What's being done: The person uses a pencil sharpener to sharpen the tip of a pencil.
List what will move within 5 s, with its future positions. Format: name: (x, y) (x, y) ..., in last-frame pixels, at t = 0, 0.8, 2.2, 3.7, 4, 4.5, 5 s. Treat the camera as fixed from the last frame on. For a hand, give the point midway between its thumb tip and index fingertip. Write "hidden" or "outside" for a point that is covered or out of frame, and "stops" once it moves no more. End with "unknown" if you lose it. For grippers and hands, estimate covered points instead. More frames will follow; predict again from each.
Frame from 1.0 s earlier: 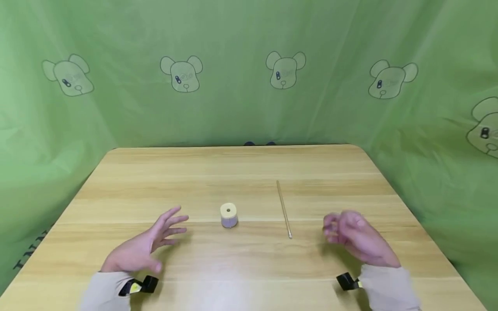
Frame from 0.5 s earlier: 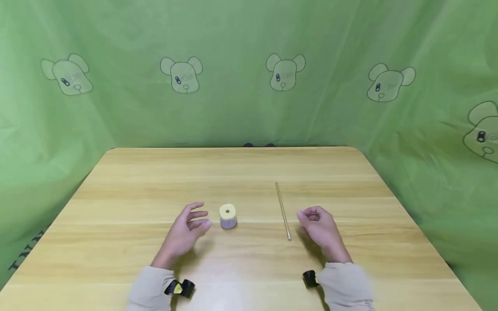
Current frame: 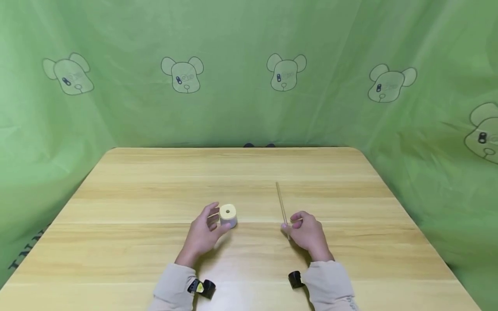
purple pencil sharpener with yellow lid: (228, 216) (229, 216) (217, 216) (224, 231) (221, 225) (222, 225) (228, 230)
thin yellow pencil: (283, 211) (285, 213) (290, 208) (265, 228) (260, 223) (260, 224) (265, 227)
left hand: (236, 213) (241, 212) (235, 216) (247, 230) (245, 224) (246, 224) (251, 230)
right hand: (299, 222) (310, 227) (316, 215) (288, 230) (286, 222) (283, 225) (285, 226)

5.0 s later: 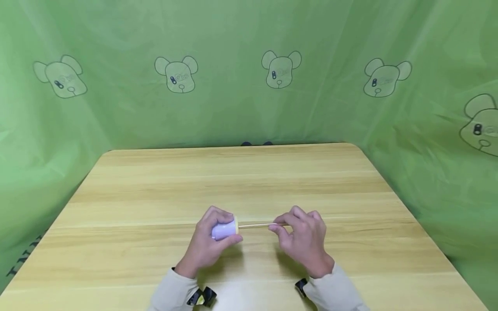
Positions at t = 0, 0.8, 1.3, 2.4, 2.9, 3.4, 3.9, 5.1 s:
purple pencil sharpener with yellow lid: (226, 229) (217, 219) (216, 221) (219, 216) (220, 212) (219, 214) (226, 219) (218, 217)
thin yellow pencil: (262, 225) (259, 218) (257, 221) (260, 216) (259, 211) (258, 214) (264, 223) (257, 217)
left hand: (249, 229) (237, 215) (235, 211) (236, 210) (231, 204) (233, 206) (241, 215) (235, 207)
right hand: (283, 223) (288, 215) (286, 221) (286, 215) (284, 210) (279, 214) (284, 223) (278, 215)

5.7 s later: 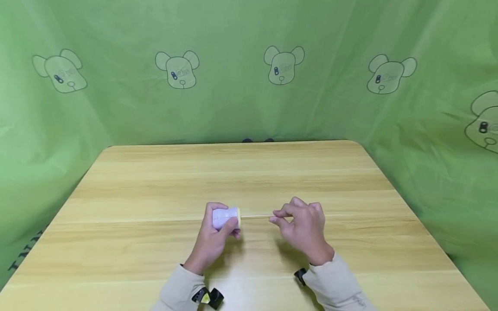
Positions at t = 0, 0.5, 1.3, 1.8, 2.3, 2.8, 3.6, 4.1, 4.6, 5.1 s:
thin yellow pencil: (265, 215) (268, 221) (262, 211) (264, 215) (266, 217) (263, 218) (261, 216) (262, 217) (264, 223) (267, 227)
left hand: (246, 213) (250, 228) (243, 215) (247, 217) (248, 223) (247, 222) (243, 217) (246, 220) (248, 223) (251, 226)
right hand: (285, 216) (287, 220) (285, 209) (285, 211) (286, 214) (282, 219) (281, 215) (281, 217) (283, 223) (287, 228)

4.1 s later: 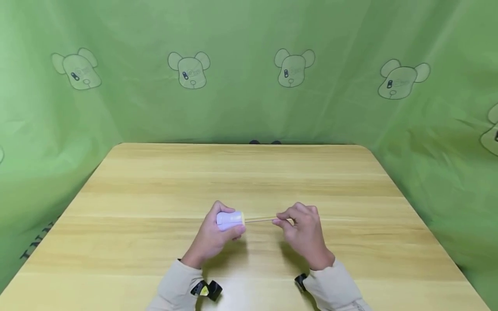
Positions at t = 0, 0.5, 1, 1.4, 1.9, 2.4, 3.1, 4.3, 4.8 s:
thin yellow pencil: (268, 219) (270, 224) (273, 228) (269, 224) (267, 217) (269, 219) (268, 218) (270, 223) (273, 227)
right hand: (287, 219) (289, 225) (293, 230) (286, 227) (287, 217) (289, 222) (286, 218) (287, 229) (289, 231)

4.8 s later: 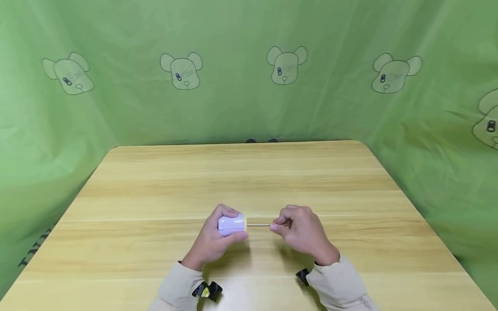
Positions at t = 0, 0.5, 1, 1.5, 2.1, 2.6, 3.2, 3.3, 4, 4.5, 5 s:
purple pencil sharpener with yellow lid: (233, 225) (231, 221) (228, 220) (229, 221) (231, 224) (231, 224) (227, 218) (227, 218) (228, 223) (229, 221) (225, 217)
thin yellow pencil: (269, 225) (268, 216) (266, 216) (266, 218) (268, 223) (268, 222) (264, 215) (264, 216) (266, 221) (266, 219) (263, 214)
left hand: (253, 225) (252, 220) (250, 219) (250, 220) (252, 224) (253, 224) (249, 216) (248, 217) (250, 222) (250, 221) (247, 215)
right hand: (286, 228) (284, 218) (285, 217) (283, 220) (287, 226) (284, 225) (281, 213) (280, 214) (280, 222) (280, 220) (279, 214)

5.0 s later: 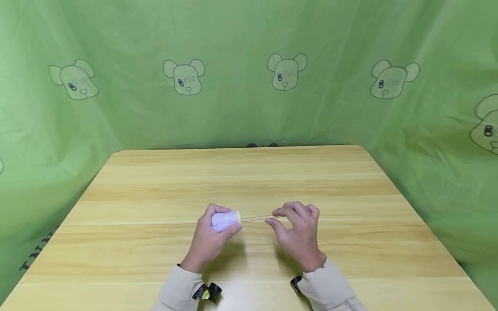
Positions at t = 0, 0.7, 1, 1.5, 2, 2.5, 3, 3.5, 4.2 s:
purple pencil sharpener with yellow lid: (226, 220) (229, 225) (230, 225) (232, 229) (229, 225) (228, 222) (231, 226) (232, 227) (228, 222)
thin yellow pencil: (264, 217) (266, 222) (267, 223) (268, 227) (265, 225) (266, 220) (267, 222) (268, 227) (265, 219)
left hand: (248, 218) (251, 224) (252, 226) (255, 229) (253, 225) (251, 221) (253, 226) (255, 227) (251, 221)
right hand: (280, 217) (282, 222) (283, 224) (285, 228) (282, 227) (283, 220) (285, 222) (284, 227) (283, 218)

